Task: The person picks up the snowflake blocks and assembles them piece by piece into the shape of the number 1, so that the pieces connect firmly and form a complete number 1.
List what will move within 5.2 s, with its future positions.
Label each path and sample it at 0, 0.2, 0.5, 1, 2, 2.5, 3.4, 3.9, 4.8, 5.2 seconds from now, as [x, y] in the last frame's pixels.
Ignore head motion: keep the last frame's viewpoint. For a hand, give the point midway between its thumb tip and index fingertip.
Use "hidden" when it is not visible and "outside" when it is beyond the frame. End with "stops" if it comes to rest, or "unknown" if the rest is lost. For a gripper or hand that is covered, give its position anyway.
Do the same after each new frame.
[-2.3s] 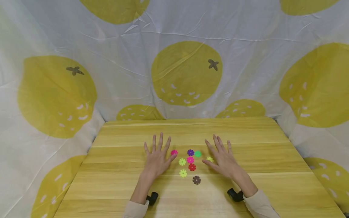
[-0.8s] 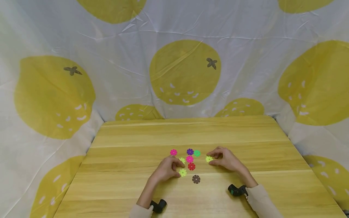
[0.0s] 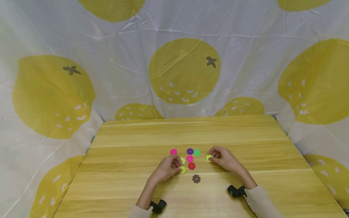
yellow snowflake block: [183, 170] [185, 165] [186, 160] [184, 158] [186, 157] [186, 158] [186, 157] [183, 159] [176, 157] [176, 156]
yellow snowflake block: [209, 158] [205, 158] [196, 157] [192, 157] [192, 156] [191, 158] [192, 157] [190, 156] [183, 157] [183, 156]
left hand: [178, 169] [180, 164] [181, 160] [180, 158] [182, 158] [182, 159] [182, 157] [188, 157] [179, 158] [180, 158]
right hand: [205, 158] [201, 157] [194, 156] [191, 157] [190, 156] [190, 157] [190, 156] [188, 155] [195, 177] [194, 180]

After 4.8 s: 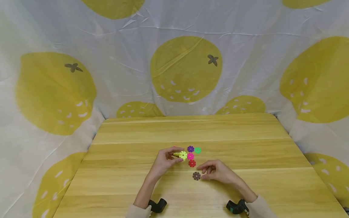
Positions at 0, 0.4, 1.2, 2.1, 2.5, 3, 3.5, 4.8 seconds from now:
yellow snowflake block: [177, 155] [177, 154] [178, 149] [178, 149] [179, 151] [180, 151] [179, 152] [170, 157]
yellow snowflake block: [183, 155] [183, 154] [184, 150] [184, 150] [186, 151] [186, 151] [185, 153] [176, 155]
brown snowflake block: [196, 176] [197, 177] [197, 152] [192, 150] [191, 151] [191, 151] [190, 152] [182, 155]
right hand: [196, 175] [194, 178] [194, 152] [189, 150] [190, 151] [190, 151] [188, 152] [191, 161]

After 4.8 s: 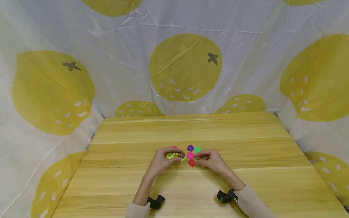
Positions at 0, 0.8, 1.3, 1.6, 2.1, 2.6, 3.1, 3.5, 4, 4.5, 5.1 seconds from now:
red snowflake block: [192, 162] [191, 162] [193, 165] [194, 162] [188, 155] [188, 154] [188, 153] [187, 152] [188, 153] [186, 155] [181, 150]
right hand: [191, 161] [188, 164] [189, 166] [189, 161] [185, 154] [185, 153] [186, 152] [185, 152] [185, 152] [184, 153] [189, 154]

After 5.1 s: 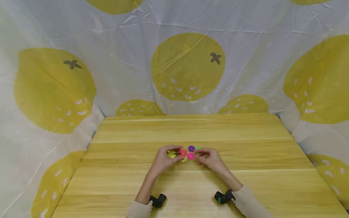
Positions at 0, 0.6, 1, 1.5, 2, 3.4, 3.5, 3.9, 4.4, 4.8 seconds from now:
brown snowflake block: [177, 154] [176, 154] [176, 154] [175, 155] [175, 155] [176, 154] [176, 154] [174, 155] [170, 154] [169, 155]
red snowflake block: [183, 153] [182, 153] [182, 154] [181, 155] [181, 156] [182, 154] [182, 154] [180, 154] [176, 153] [175, 154]
pink snowflake block: [191, 156] [192, 158] [190, 155] [188, 155] [187, 155] [187, 155] [187, 155] [186, 154] [183, 153] [181, 154]
right hand: [190, 156] [189, 159] [188, 153] [186, 153] [185, 154] [184, 153] [185, 153] [184, 152] [194, 147] [196, 150]

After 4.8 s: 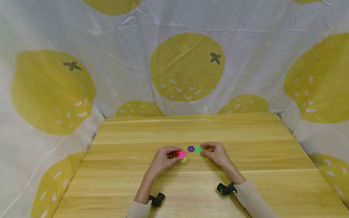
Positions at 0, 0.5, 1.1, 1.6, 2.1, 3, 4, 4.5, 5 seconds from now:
red snowflake block: [176, 154] [176, 154] [175, 153] [175, 153] [176, 153] [175, 154] [171, 153] [166, 152] [166, 153]
pink snowflake block: [182, 154] [182, 154] [181, 153] [181, 154] [182, 154] [182, 155] [177, 152] [172, 151] [172, 152]
green snowflake block: [198, 150] [198, 150] [196, 153] [189, 153] [188, 153] [187, 154] [182, 151] [178, 150] [178, 151]
right hand: [197, 150] [195, 152] [192, 152] [185, 153] [185, 153] [184, 153] [184, 150] [191, 149] [188, 151]

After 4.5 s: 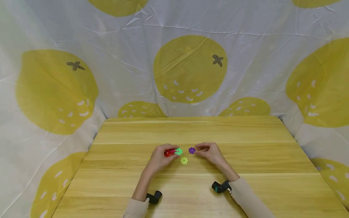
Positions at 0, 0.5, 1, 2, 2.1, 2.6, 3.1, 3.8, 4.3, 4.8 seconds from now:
yellow snowflake block: hidden hidden hidden hidden hidden hidden hidden [151, 162] [142, 163] [141, 162]
pink snowflake block: [173, 152] [173, 153] [174, 153] [175, 152] [174, 152] [175, 152] [175, 153] [173, 155] [165, 154] [164, 154]
green snowflake block: [179, 151] [179, 152] [179, 152] [181, 152] [180, 152] [181, 153] [181, 153] [178, 153] [169, 151] [168, 151]
purple snowflake block: [192, 150] [192, 152] [192, 151] [187, 152] [187, 152] [187, 152] [186, 152] [183, 152] [175, 151] [174, 151]
right hand: [192, 151] [189, 153] [188, 151] [184, 151] [184, 151] [184, 151] [183, 152] [181, 151] [183, 155] [181, 160]

